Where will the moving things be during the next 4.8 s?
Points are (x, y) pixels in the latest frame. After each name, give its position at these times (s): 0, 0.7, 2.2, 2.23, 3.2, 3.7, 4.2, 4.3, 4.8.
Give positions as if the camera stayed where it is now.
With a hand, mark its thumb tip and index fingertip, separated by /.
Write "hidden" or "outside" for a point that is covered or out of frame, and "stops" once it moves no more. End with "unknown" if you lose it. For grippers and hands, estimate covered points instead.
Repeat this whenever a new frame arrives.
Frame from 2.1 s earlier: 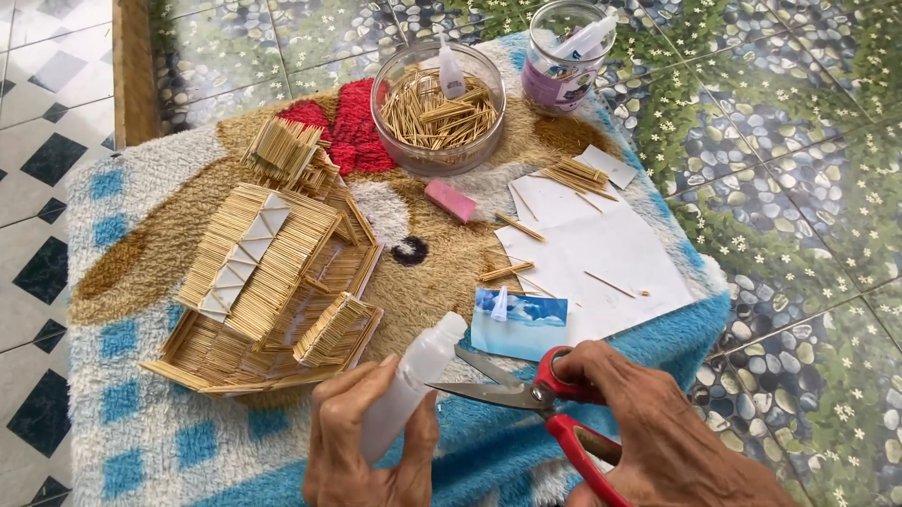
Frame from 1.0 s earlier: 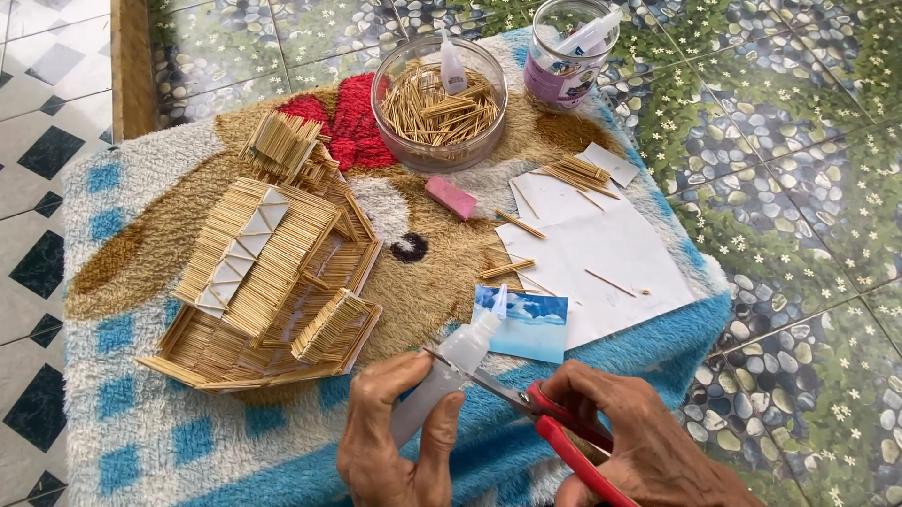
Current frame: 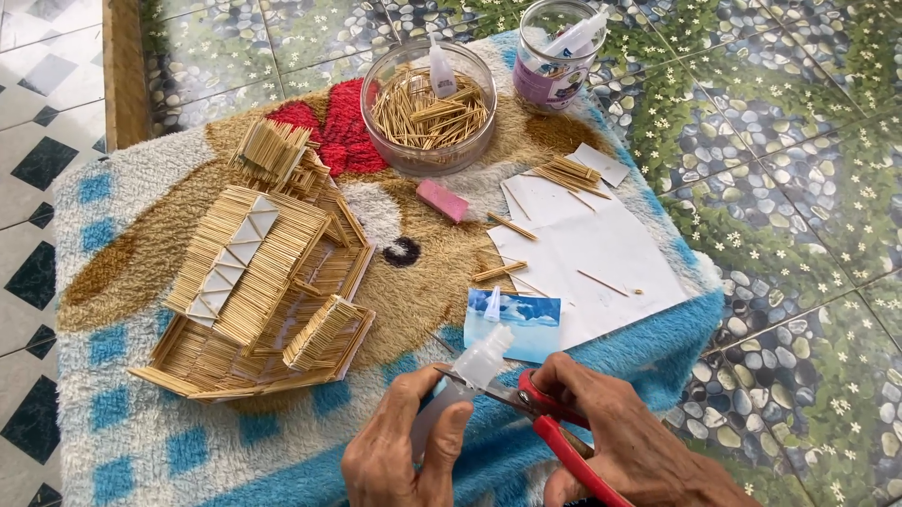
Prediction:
red-handled scissors: (527, 401) (552, 397) (541, 420) (542, 419) (544, 426) (529, 430) (520, 438) (519, 431) (521, 420)
translucent white glue bottle without nozzle: (459, 383) (365, 362) (399, 385) (400, 384) (401, 388) (407, 392) (417, 403) (415, 395) (412, 388)
left hand: (456, 400)/(445, 374) (380, 382)/(392, 372) (398, 400)/(404, 381) (400, 401)/(404, 380) (403, 403)/(395, 369) (405, 407)/(411, 387) (401, 426)/(437, 405) (406, 420)/(433, 388) (412, 401)/(409, 364)
right hand: (530, 483)/(546, 411) (556, 493)/(564, 411) (544, 482)/(563, 418) (544, 482)/(565, 420) (546, 487)/(561, 422) (532, 475)/(551, 430) (522, 469)/(545, 439) (524, 463)/(543, 431) (518, 461)/(540, 421)

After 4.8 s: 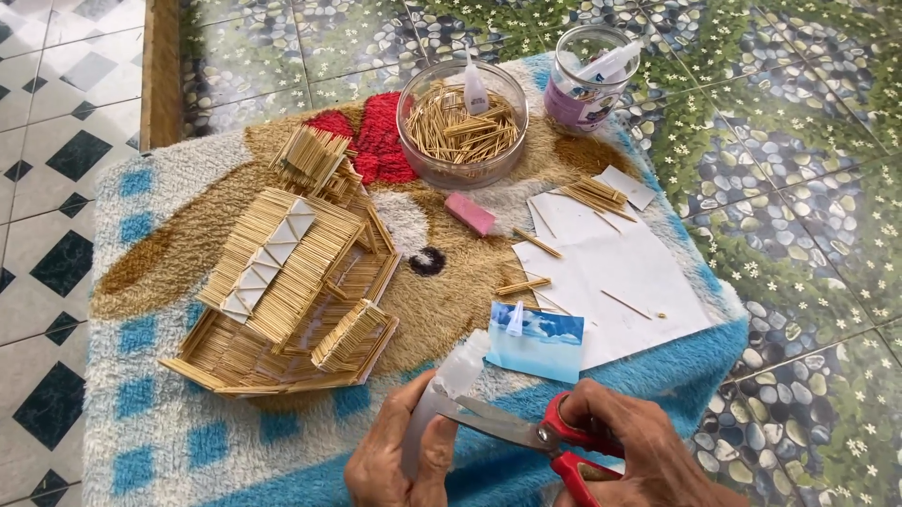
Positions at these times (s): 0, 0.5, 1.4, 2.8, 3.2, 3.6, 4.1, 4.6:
red-handled scissors: (545, 437) (540, 445) (543, 485) (527, 465) (541, 450) (555, 437) (554, 409) (550, 438)
translucent white glue bottle without nozzle: (441, 397) (446, 409) (468, 425) (449, 422) (467, 422) (433, 385) (438, 383) (451, 392)
left hand: (444, 409)/(438, 373) (442, 429)/(451, 394) (457, 434)/(481, 436) (455, 438)/(443, 396) (455, 427)/(475, 426) (433, 411)/(440, 378) (461, 398)/(429, 366) (463, 408)/(448, 389)
right hand: (543, 477)/(564, 439) (542, 483)/(577, 446) (556, 499)/(565, 499) (527, 469)/(566, 472) unknown

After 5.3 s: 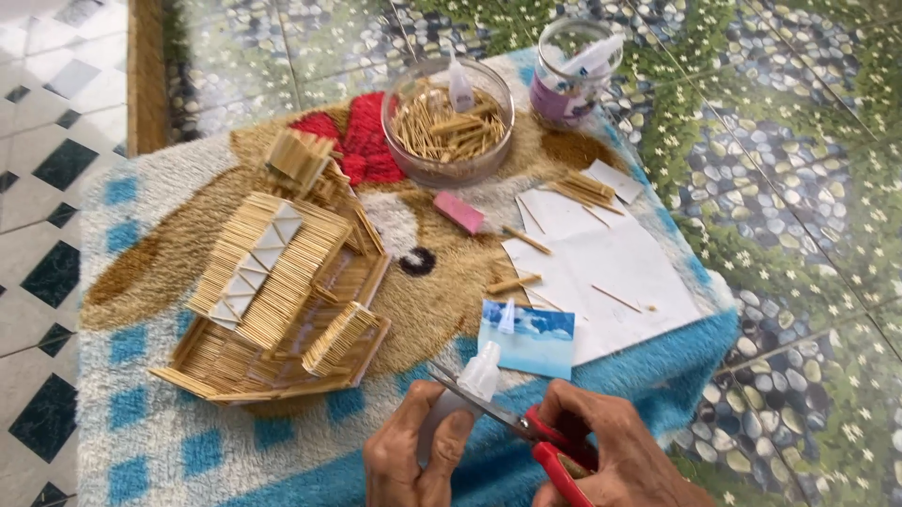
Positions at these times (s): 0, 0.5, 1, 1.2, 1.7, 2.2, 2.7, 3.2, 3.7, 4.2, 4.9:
red-handled scissors: (524, 427) (556, 251) (543, 255) (539, 250) (539, 250) (539, 250) (539, 253) (542, 253) (596, 232) (625, 298) (601, 308)
translucent white glue bottle without nozzle: (461, 399) (500, 259) (492, 254) (492, 254) (492, 254) (492, 254) (492, 254) (488, 254) (477, 248) (476, 268) (456, 267)
left hand: (462, 415)/(457, 404) (258, 446)/(107, 363) (297, 436)/(156, 287) (257, 335)/(158, 200) outside (270, 264)/(233, 227) (501, 294)/(475, 265) (489, 267)/(471, 260) (479, 271)/(465, 251) (484, 279)/(468, 261) (469, 279)/(452, 276)
right hand: (526, 476)/(557, 440) (558, 293)/(577, 258) (573, 302)/(575, 249) (522, 282)/(528, 156) outside (555, 109)/(559, 113) (574, 326)/(592, 266) (560, 300)/(571, 286) (610, 283)/(621, 272) (655, 357)/(656, 340) (637, 372)/(637, 352)

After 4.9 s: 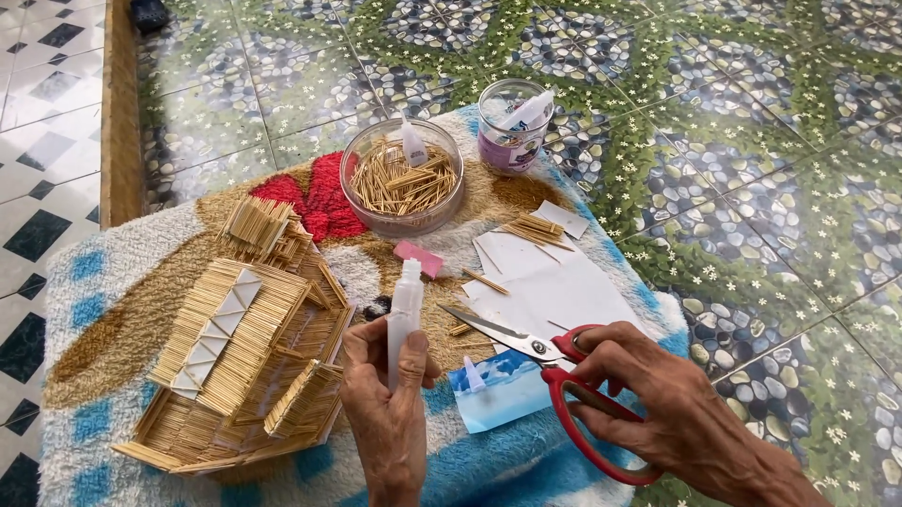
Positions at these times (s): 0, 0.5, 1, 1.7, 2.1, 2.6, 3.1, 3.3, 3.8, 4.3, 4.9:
red-handled scissors: (543, 349) (527, 360) (521, 368) (502, 379) (504, 396) (516, 395) (492, 383) (486, 388) (498, 406) (505, 410) (510, 421)
translucent white glue bottle without nozzle: (404, 321) (403, 322) (411, 332) (422, 349) (420, 361) (409, 362) (433, 371) (435, 374) (436, 381) stops
left hand: (417, 332)/(403, 329) (422, 336)/(396, 319) (432, 347)/(398, 326) (422, 364)/(408, 347) (413, 376)/(427, 379) (407, 382)/(422, 378) (442, 387)/(427, 367) (439, 390)/(426, 395) (438, 400)/(439, 394) (432, 398)/(433, 391) (431, 399)/(439, 397)
right hand: (582, 408)/(579, 388) (560, 404)/(550, 395) (553, 406)/(541, 390) (526, 419)/(533, 397) (538, 434)/(539, 420) (537, 460)/(536, 399) (524, 505)/(511, 378) (524, 499)/(493, 393) (557, 489)/(529, 435) outside/(540, 431) (539, 504)/(551, 448)

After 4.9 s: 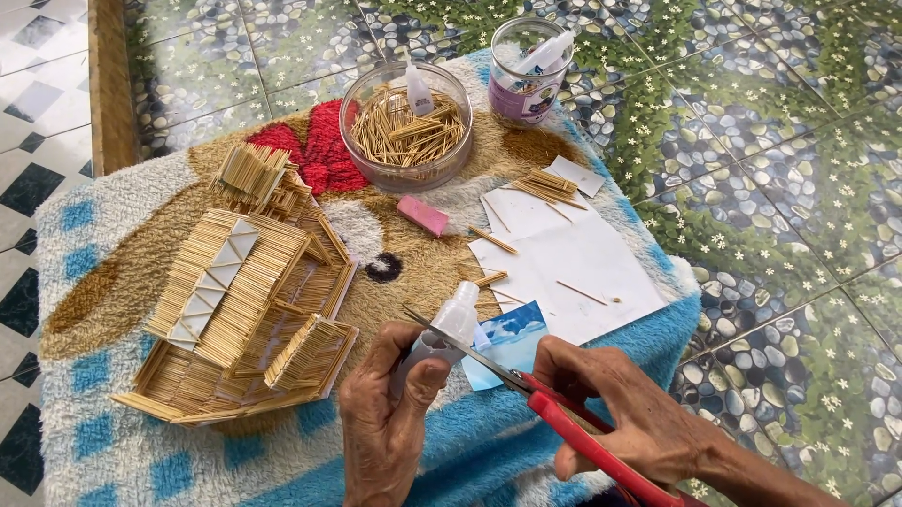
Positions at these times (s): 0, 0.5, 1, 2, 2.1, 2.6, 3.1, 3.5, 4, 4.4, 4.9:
red-handled scissors: (517, 382) (509, 379) (504, 377) (510, 363) (507, 362) (495, 363) (493, 363) (499, 361) (485, 367) (493, 379) (486, 386)
translucent white glue bottle without nozzle: (438, 342) (444, 348) (441, 350) (412, 345) (413, 343) (430, 353) (423, 351) (425, 353) (420, 359) (424, 361) (430, 375)
left hand: (434, 358)/(441, 356) (443, 369)/(443, 369) (441, 364)/(447, 368) (414, 368)/(395, 334) (414, 362)/(399, 325) (446, 365)/(425, 343) (433, 359)/(428, 335) (434, 356)/(427, 354) (428, 360)/(419, 367) (435, 367)/(431, 365) (435, 386)/(426, 393)
right hand: (546, 466)/(558, 410) (597, 489)/(538, 402) (532, 461)/(544, 404) (539, 474)/(531, 352) (533, 476)/(527, 353) (528, 493)/(511, 359) (520, 495)/(523, 358) (527, 497)/(527, 346) (525, 502)/(513, 366) (514, 478)/(536, 390) (507, 499)/(517, 387)

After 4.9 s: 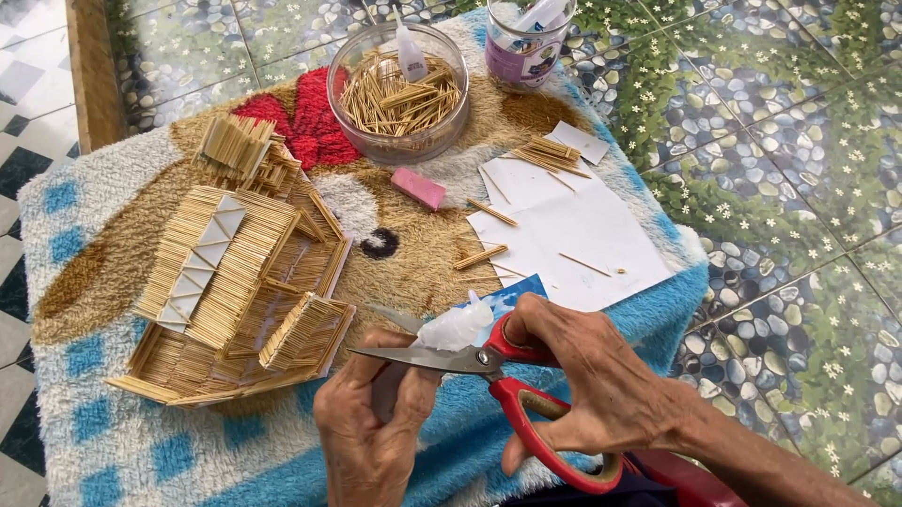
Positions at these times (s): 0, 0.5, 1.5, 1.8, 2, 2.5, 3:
red-handled scissors: (486, 361) (493, 368) (479, 363) (549, 244) (539, 234) (532, 244) (532, 244)
translucent white glue bottle without nozzle: (428, 351) (445, 359) (410, 354) (375, 331) (414, 347) (469, 380) (465, 407)
left hand: (433, 362)/(425, 369) (443, 379)/(446, 374) (415, 370)/(413, 377) (363, 354)/(382, 333) (403, 370)/(418, 345) (469, 398)/(459, 374) (476, 420)/(459, 388)
right hand: (510, 475)/(519, 361) (511, 492)/(518, 358) (533, 502)/(498, 356) (555, 324)/(577, 240) (561, 269)/(567, 227) (507, 378)/(483, 348) (492, 419)/(463, 372)

